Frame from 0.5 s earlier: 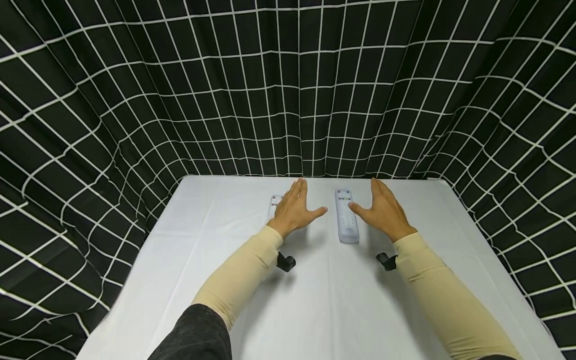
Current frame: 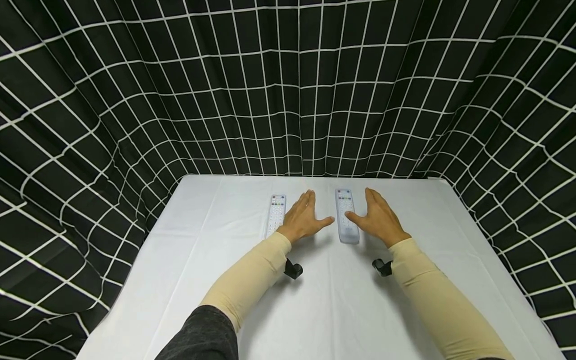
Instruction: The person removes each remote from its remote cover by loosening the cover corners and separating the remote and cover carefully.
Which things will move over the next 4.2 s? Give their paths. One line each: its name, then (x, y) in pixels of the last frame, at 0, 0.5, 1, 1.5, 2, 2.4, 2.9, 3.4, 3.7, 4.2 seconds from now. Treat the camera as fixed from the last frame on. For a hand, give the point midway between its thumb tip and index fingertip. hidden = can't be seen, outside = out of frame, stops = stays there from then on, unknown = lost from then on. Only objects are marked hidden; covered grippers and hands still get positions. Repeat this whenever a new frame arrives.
left hand: (328, 204) (337, 216) (340, 224) (343, 229) (347, 234) (347, 231) (346, 224) (346, 216) (345, 213) (346, 208)
right hand: (364, 200) (360, 212) (358, 220) (357, 225) (358, 231) (359, 230) (359, 222) (359, 215) stops

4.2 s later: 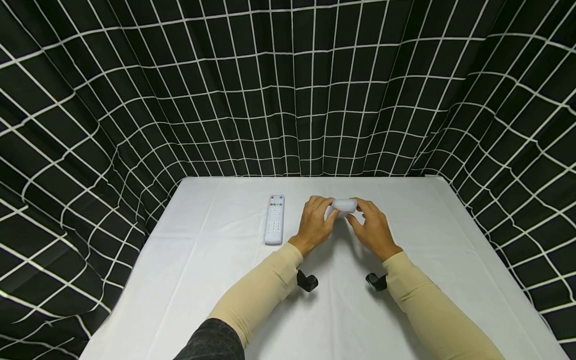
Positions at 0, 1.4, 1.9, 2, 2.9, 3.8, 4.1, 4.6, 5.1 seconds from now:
white remote control: (343, 207) (342, 214) (340, 215) (341, 215) (340, 214) (340, 227) (339, 229) (339, 233) (339, 238)
translucent silicone remote cover: (343, 206) (342, 213) (340, 214) (341, 214) (340, 214) (340, 227) (339, 229) (339, 233) (339, 238)
left hand: (343, 206) (344, 212) (343, 211) (343, 212) (339, 215) (340, 228) (339, 231) (339, 236) (339, 238)
right hand: (355, 208) (356, 209) (354, 211) (354, 211) (353, 219) (354, 229) (353, 231) (353, 236) (353, 240)

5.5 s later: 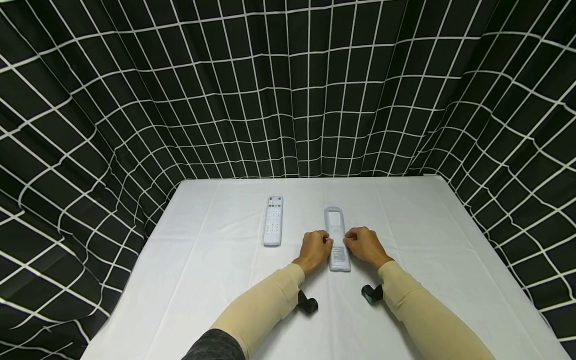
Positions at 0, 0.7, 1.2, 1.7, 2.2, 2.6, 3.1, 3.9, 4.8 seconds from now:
white remote control: (337, 238) (337, 238) (337, 235) (338, 232) (338, 232) (337, 233) (337, 229) (338, 219) (336, 215)
translucent silicone remote cover: (337, 238) (337, 238) (337, 235) (338, 232) (338, 232) (337, 232) (337, 228) (338, 218) (336, 213)
left hand: (336, 239) (335, 237) (331, 232) (335, 227) (336, 216) (337, 211) (338, 205) (337, 201) (337, 200)
right hand: (351, 239) (350, 236) (347, 226) (348, 219) (348, 213) (347, 209) (349, 204) (350, 199) (350, 199)

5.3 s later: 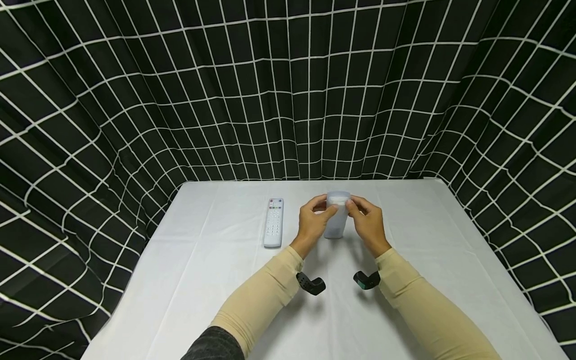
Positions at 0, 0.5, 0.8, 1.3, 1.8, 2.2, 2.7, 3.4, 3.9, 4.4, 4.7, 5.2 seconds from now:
translucent silicone remote cover: (337, 215) (336, 214) (336, 213) (337, 215) (337, 215) (335, 215) (334, 218) (333, 223) stops
left hand: (340, 200) (338, 199) (337, 198) (341, 202) (343, 204) (339, 200) (334, 201) (332, 212) (330, 219) stops

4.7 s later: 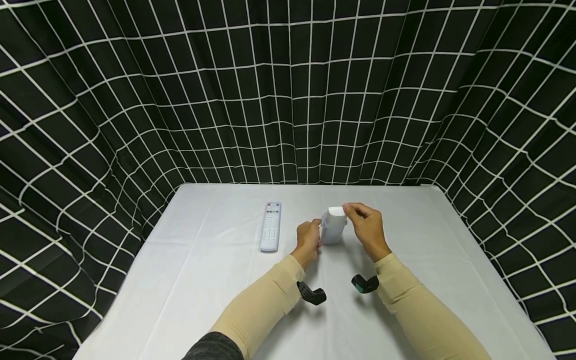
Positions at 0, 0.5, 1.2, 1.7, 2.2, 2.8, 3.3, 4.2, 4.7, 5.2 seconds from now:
translucent silicone remote cover: (331, 231) (332, 232) (331, 234) (332, 236) (332, 235) (338, 231) (339, 232) (339, 238) stops
left hand: (326, 225) (329, 226) (325, 231) (322, 231) (326, 230) (338, 231) (339, 228) (336, 233) stops

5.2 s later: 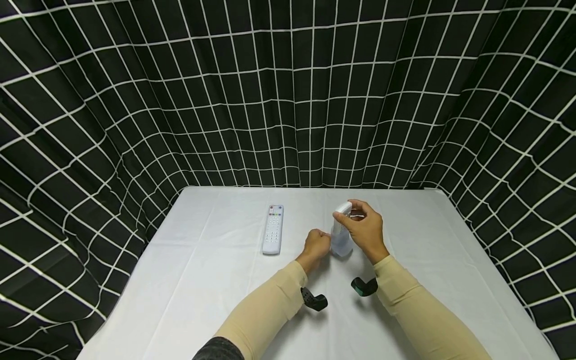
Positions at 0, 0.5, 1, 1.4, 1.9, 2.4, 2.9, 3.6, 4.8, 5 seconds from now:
translucent silicone remote cover: (341, 244) (343, 247) (344, 246) (344, 245) (345, 245) (345, 244) (343, 238) (333, 226) (328, 209) (328, 208)
left hand: (335, 238) (333, 243) (336, 245) (338, 237) (344, 231) (345, 232) (348, 234) (343, 228) (334, 220) (335, 221)
right hand: (348, 208) (346, 209) (349, 209) (350, 208) (351, 212) (357, 213) (359, 213) (360, 216) (348, 226) (346, 223)

